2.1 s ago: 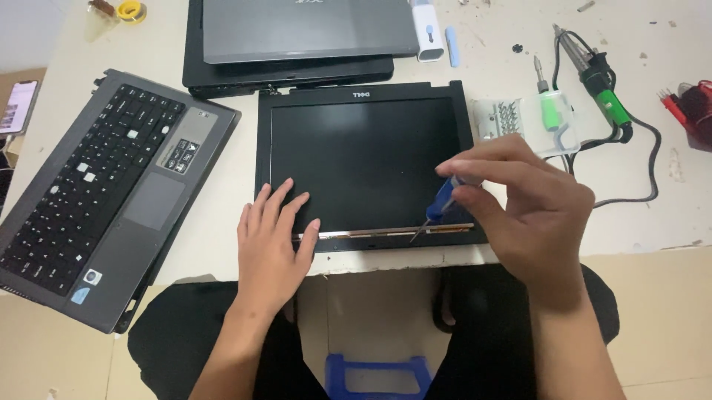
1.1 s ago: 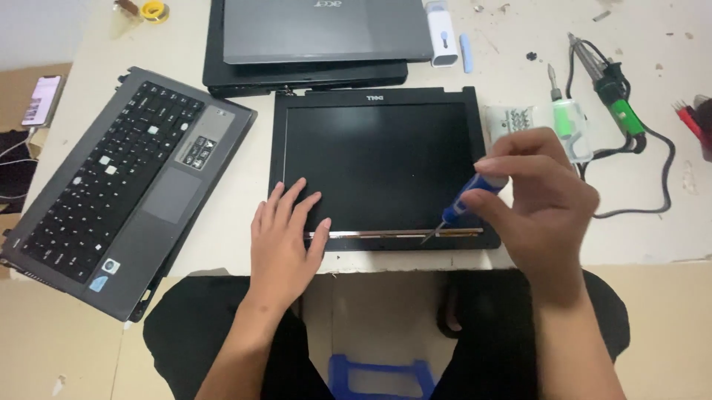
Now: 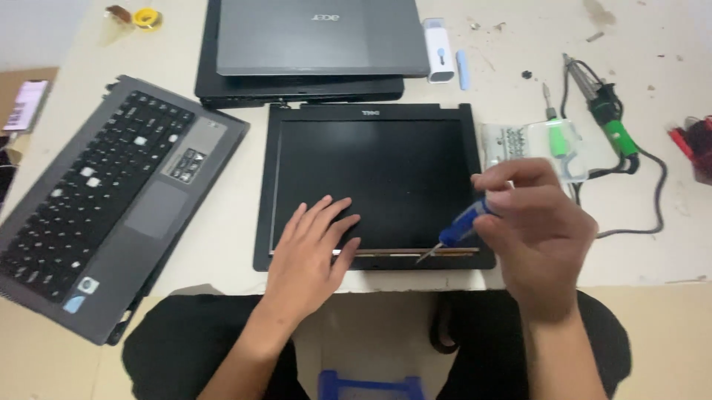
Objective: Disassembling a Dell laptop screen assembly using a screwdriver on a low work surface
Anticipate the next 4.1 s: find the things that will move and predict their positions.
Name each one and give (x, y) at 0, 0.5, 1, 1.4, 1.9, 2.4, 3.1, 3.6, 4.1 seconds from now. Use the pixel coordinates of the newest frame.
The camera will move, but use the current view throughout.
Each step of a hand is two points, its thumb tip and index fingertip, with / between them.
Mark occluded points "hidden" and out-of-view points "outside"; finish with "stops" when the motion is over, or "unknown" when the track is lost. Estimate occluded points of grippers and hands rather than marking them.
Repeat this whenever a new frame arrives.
blue-handled screwdriver: (458, 229) (453, 235) (446, 232) (453, 237) (448, 233) (447, 240) (454, 233) (461, 234) (462, 242)
left hand: (357, 242)/(357, 218) (357, 242)/(357, 218) (362, 267)/(359, 236) (228, 270)/(194, 254) (257, 387)/(241, 367) outside (417, 279)/(409, 252) (418, 272)/(411, 254) (418, 271)/(409, 256)
right hand: (477, 219)/(489, 201) (474, 226)/(478, 200) (487, 215)/(481, 185) (474, 226)/(496, 197) (478, 225)/(477, 191) (455, 233)/(467, 203) (454, 239)/(475, 195) (480, 230)/(505, 198) (484, 233)/(505, 206)

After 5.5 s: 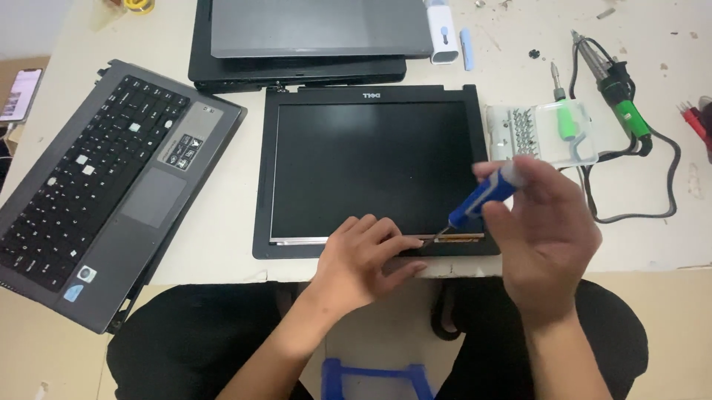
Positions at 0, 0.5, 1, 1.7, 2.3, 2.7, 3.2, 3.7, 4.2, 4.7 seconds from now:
blue-handled screwdriver: (469, 208) (474, 206) (469, 215) (498, 201) (558, 202) (557, 204) (575, 197) (573, 207) (571, 205) (458, 211)
left hand: (426, 261)/(417, 243) (427, 266)/(420, 242) (422, 257)/(417, 228) (422, 255)/(412, 246) (415, 241)/(405, 242) (417, 234)/(398, 230) (491, 136)/(481, 126) (485, 122)/(477, 117) (457, 126)/(453, 130) (339, 276)/(338, 234)
right hand: (491, 207)/(518, 161) (518, 190)/(528, 149) (504, 205)/(524, 173) (561, 170)/(577, 144) (620, 157)/(636, 140) (623, 161)/(632, 143) (647, 169)/(647, 159) (650, 175)/(655, 163) (652, 176)/(653, 161) (500, 197)/(528, 170)

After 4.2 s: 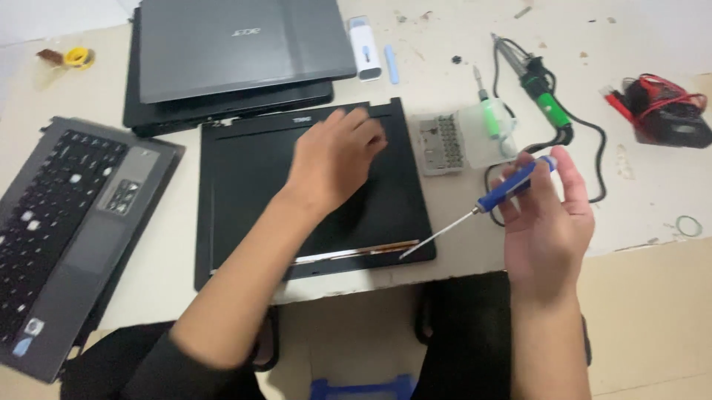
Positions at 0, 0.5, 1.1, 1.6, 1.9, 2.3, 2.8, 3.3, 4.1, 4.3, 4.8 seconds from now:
blue-handled screwdriver: (486, 203) (356, 227) (291, 247) (203, 283) (163, 294) (220, 276) (217, 260) (228, 254) (219, 258) stops
left hand: (376, 140)/(374, 144) (275, 301)/(269, 259) (254, 288)/(256, 268) (258, 288)/(258, 268) (256, 288)/(253, 267) (235, 276)/(257, 244) (252, 268)/(237, 256) (258, 267)/(243, 228) (233, 272)/(251, 236) (254, 275)/(254, 239) (235, 270)/(239, 238)
right hand: (544, 168)/(554, 152) (388, 209)/(408, 180) (313, 227)/(329, 198) (187, 297)/(193, 267) (145, 300)/(142, 285) (159, 272)/(158, 267) (171, 276)/(143, 250) (177, 272)/(160, 246) (199, 263)/(169, 240) (192, 272)/(171, 253) (186, 280)/(170, 267)

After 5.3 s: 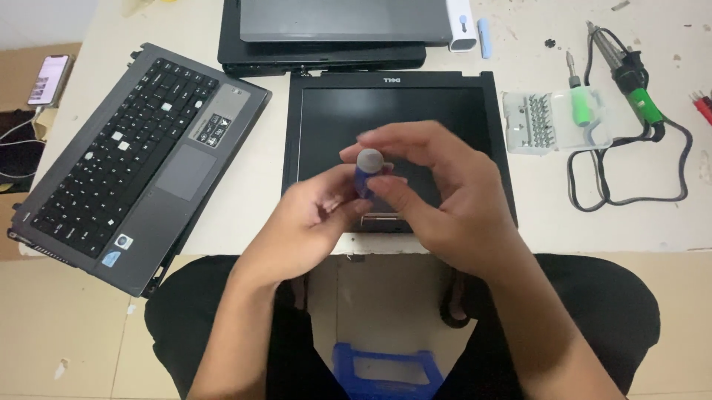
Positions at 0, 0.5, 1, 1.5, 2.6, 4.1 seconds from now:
blue-handled screwdriver: (366, 182) (371, 185) (374, 186) (371, 184) (384, 183) (385, 192)
left hand: (367, 204)/(386, 176) (376, 215)/(366, 206) (357, 204)/(373, 184) (377, 214)/(397, 182) (381, 206)/(389, 192) (350, 244)/(349, 246)
right hand: (371, 182)/(365, 140) (356, 199)/(360, 172) (359, 195)/(354, 174) (364, 189)/(362, 158) (373, 187)/(373, 154) (386, 181)/(387, 147)

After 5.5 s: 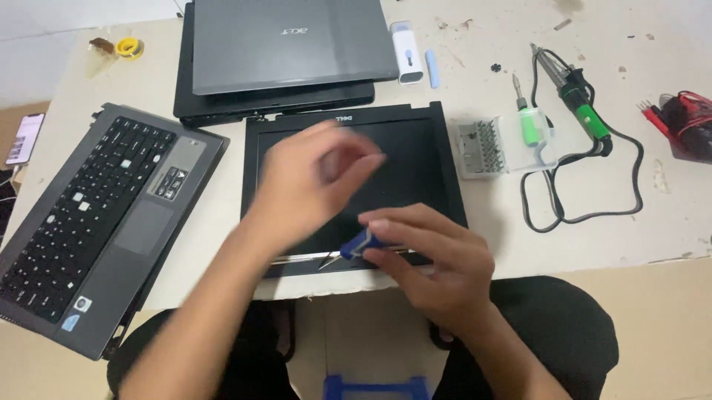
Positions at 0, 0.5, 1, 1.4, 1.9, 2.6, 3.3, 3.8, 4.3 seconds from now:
blue-handled screwdriver: (355, 247) (377, 234) (345, 245) (309, 251) (338, 232) (508, 197) (506, 202) (407, 217) (363, 229)
left hand: (378, 161)/(375, 160) (462, 119)/(462, 125) (360, 170)/(363, 165) (310, 287)/(314, 261) (316, 274)/(317, 268) (316, 263)/(306, 264) (318, 262)/(303, 269) (301, 270)/(298, 254) (317, 274)/(317, 258)
right hand: (366, 256)/(373, 224) (376, 254)/(387, 227) (347, 263)/(356, 235) (304, 254)/(317, 217) (375, 218)/(385, 176) (564, 181)/(587, 155) (567, 186)/(584, 166) (446, 206)/(464, 182) (403, 211)/(419, 186)

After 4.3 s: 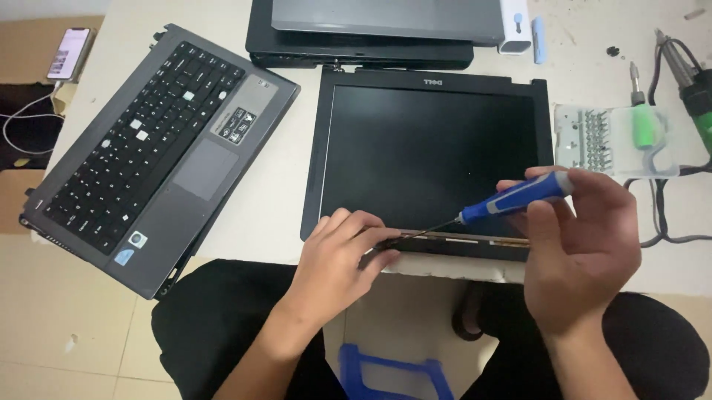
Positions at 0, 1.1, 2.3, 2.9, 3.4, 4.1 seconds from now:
blue-handled screwdriver: (476, 212) (423, 221) (401, 219) (415, 231) (457, 241) (541, 195)
right hand: (535, 200)/(567, 176) (407, 228)/(448, 193) (427, 209)/(398, 169) (412, 224)/(416, 202) (423, 248)/(424, 216) (563, 203)/(584, 150)

